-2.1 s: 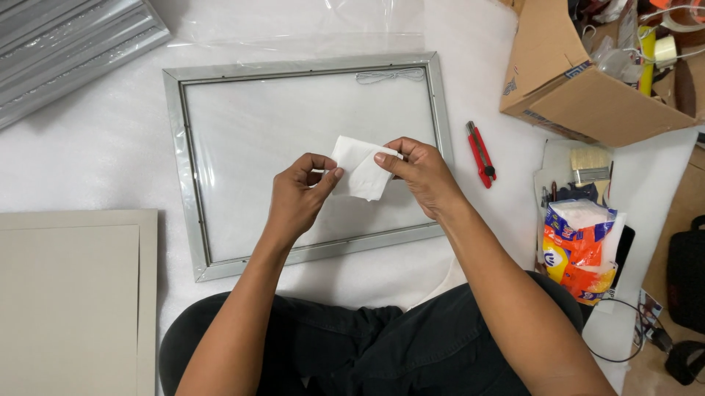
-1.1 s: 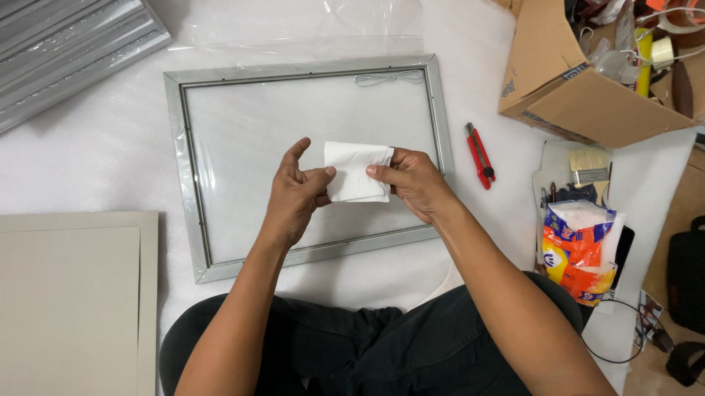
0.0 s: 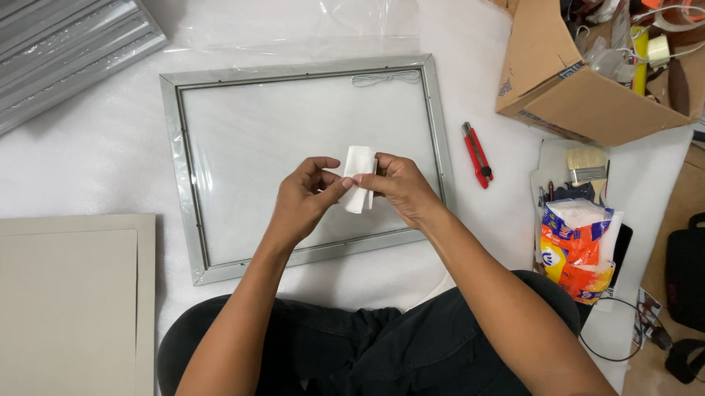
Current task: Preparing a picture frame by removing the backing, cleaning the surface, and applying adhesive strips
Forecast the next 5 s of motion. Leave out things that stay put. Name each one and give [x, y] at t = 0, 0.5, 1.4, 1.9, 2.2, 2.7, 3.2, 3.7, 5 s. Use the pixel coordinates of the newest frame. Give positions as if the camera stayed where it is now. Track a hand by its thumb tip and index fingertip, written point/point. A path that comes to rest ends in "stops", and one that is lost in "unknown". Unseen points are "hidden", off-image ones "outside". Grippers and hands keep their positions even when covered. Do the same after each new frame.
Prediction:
folded white tissue: [359, 176] [333, 173] [200, 217] [207, 120] [192, 193] [180, 126] [183, 173] [359, 196] [375, 191]
left hand: [343, 184]/[337, 173] [165, 132]/[160, 128] outside/[23, 147] outside/[25, 150] [11, 160]/[38, 147] [28, 157]/[53, 149] [24, 157]/[53, 144] [38, 158]/[67, 140] [373, 209]/[370, 195]
right hand: [355, 177]/[356, 168] [341, 179]/[337, 172] [217, 216]/[202, 214] [222, 127]/[218, 126] [204, 189]/[205, 188] [194, 118]/[190, 119] [197, 176]/[182, 176] [369, 200]/[363, 196] [380, 192]/[381, 183]

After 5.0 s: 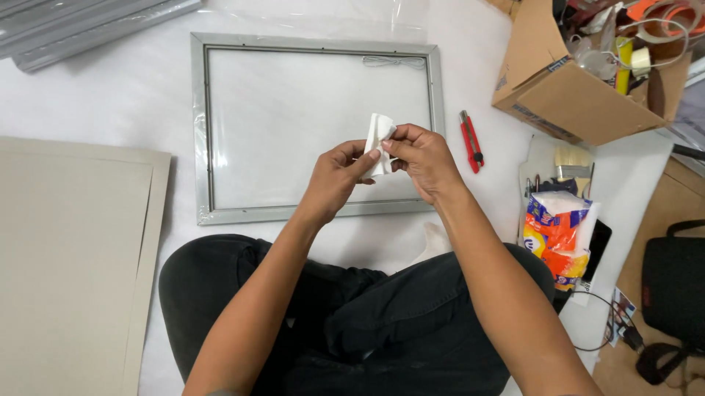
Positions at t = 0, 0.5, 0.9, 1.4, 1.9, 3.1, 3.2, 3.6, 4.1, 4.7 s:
folded white tissue: [379, 143] [262, 158] [287, 154] [322, 164] [393, 170] [355, 149] [319, 137] [264, 134] [365, 114] [302, 91]
left hand: [376, 153]/[375, 148] [261, 176]/[251, 172] [275, 177]/[280, 173] [348, 181]/[307, 166] [425, 197]/[403, 171] [397, 167]/[378, 139] [356, 151]/[331, 129] [321, 128]/[280, 120] [401, 143]/[384, 116] [357, 100]/[322, 83]
right hand: [383, 145]/[385, 139] [425, 114]/[418, 110] [448, 107]/[435, 104] [452, 107]/[438, 104] [439, 111]/[425, 107] [450, 107]/[440, 105] [448, 108]/[439, 105] [456, 97]/[446, 95] [458, 105]/[449, 103] [473, 96]/[463, 93]

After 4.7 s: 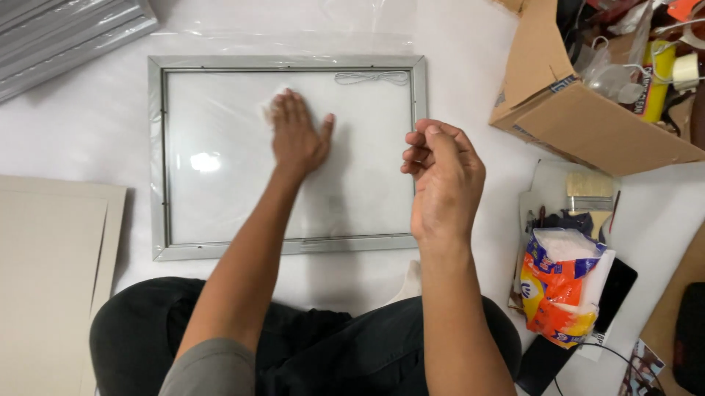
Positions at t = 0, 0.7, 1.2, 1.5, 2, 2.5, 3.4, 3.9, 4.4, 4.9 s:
folded white tissue: [272, 110] [388, 86] [388, 120] [335, 194] [306, 219] [199, 198] [173, 84] [183, 86] [167, 87] [181, 81]
left hand: [333, 117]/[298, 99] [405, 122]/[379, 97] [388, 150]/[375, 127] [327, 223]/[325, 194] [45, 117]/[56, 98] outside/[6, 112] outside/[5, 113] outside outside/[0, 110] outside
right hand: [433, 130]/[422, 124] [442, 127]/[433, 123] [441, 130]/[433, 127] [358, 161]/[352, 156] [314, 218]/[310, 208] [205, 198]/[198, 199] [187, 93]/[175, 84] [189, 109]/[184, 98] [173, 109]/[172, 106] [174, 108]/[182, 110]

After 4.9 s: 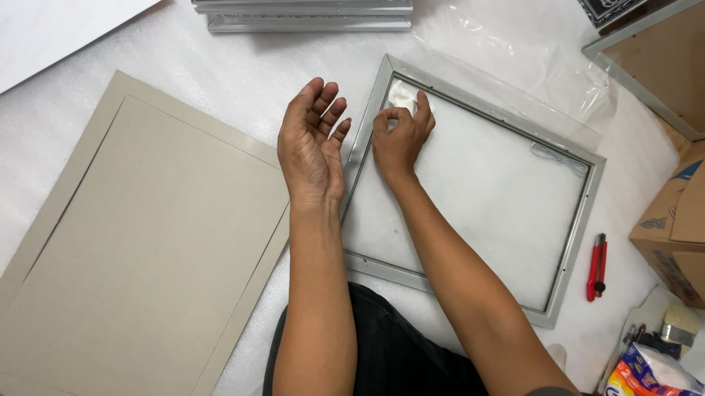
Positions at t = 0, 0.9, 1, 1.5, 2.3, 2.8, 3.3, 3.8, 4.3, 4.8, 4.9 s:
folded white tissue: [403, 97] [403, 91] [404, 92] [425, 103] [406, 98] [389, 119] [504, 213] [523, 240] [513, 227] [522, 233] [522, 237]
left hand: [309, 91]/[319, 81] [314, 94]/[324, 84] [313, 94]/[324, 84] [315, 94]/[324, 84] [310, 92]/[320, 82] [329, 95]/[336, 84] [506, 213]/[494, 203] [506, 229]/[519, 229] [512, 222]/[506, 197] [514, 227]/[522, 222] [515, 229]/[519, 219]
right hand: [379, 116]/[383, 120] [404, 98]/[402, 91] [408, 97]/[406, 86] [395, 122]/[395, 122] [407, 115]/[405, 103] [395, 123]/[393, 122] [523, 211]/[514, 201] [530, 237]/[534, 241] [533, 227]/[519, 218] [530, 231]/[530, 226] [529, 233]/[529, 230]

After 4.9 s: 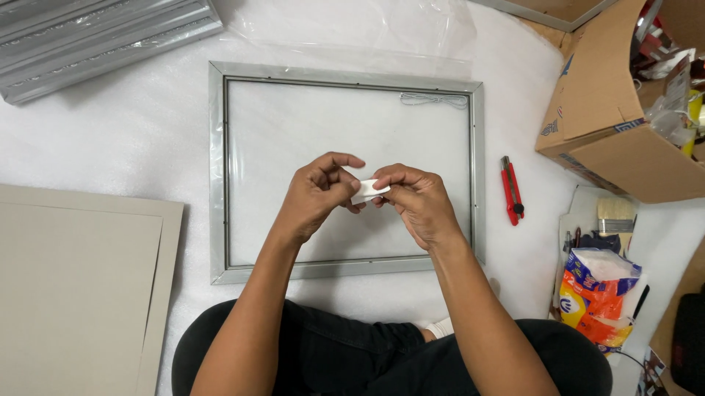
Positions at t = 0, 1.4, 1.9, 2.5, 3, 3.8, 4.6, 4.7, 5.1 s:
folded white tissue: [370, 191] [238, 76] [232, 108] [229, 109] [227, 120] [220, 153] [233, 191] [236, 127] [219, 211]
left hand: [358, 187]/[363, 174] [77, 138]/[102, 124] [83, 132]/[108, 117] [82, 133]/[108, 116] [67, 133]/[97, 117] [73, 134]/[98, 121] [70, 133]/[98, 119] [70, 130]/[98, 117] [59, 140]/[105, 126]
right hand: [376, 185]/[375, 182] [246, 77]/[240, 76] [241, 108]/[235, 107] [238, 105]/[230, 105] [238, 122]/[229, 121] [231, 156]/[225, 156] [241, 188]/[240, 191] [247, 129]/[242, 131] [233, 208]/[228, 214]

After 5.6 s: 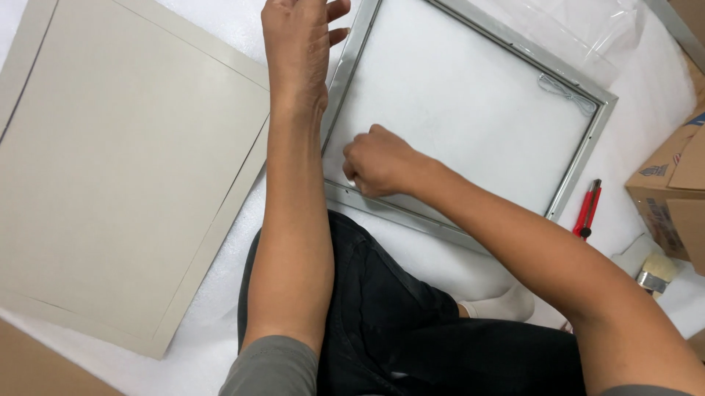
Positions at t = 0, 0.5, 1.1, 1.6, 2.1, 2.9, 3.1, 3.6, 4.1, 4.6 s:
folded white tissue: [350, 179] [350, 181] [413, 203] [458, 218] [537, 214] [443, 212] [449, 222] [494, 241] [486, 236] [528, 249]
left hand: outside outside outside outside [538, 197]/[535, 194] [441, 209]/[436, 208] [444, 220]/[439, 218] [492, 237]/[487, 237] [486, 233]/[482, 230] [524, 246]/[522, 244]
right hand: [358, 173]/[356, 184] [359, 185]/[354, 185] [441, 216]/[447, 222] [467, 218]/[460, 219] [539, 213]/[539, 203] [649, 210]/[637, 191] [698, 218]/[682, 199] outside outside outside

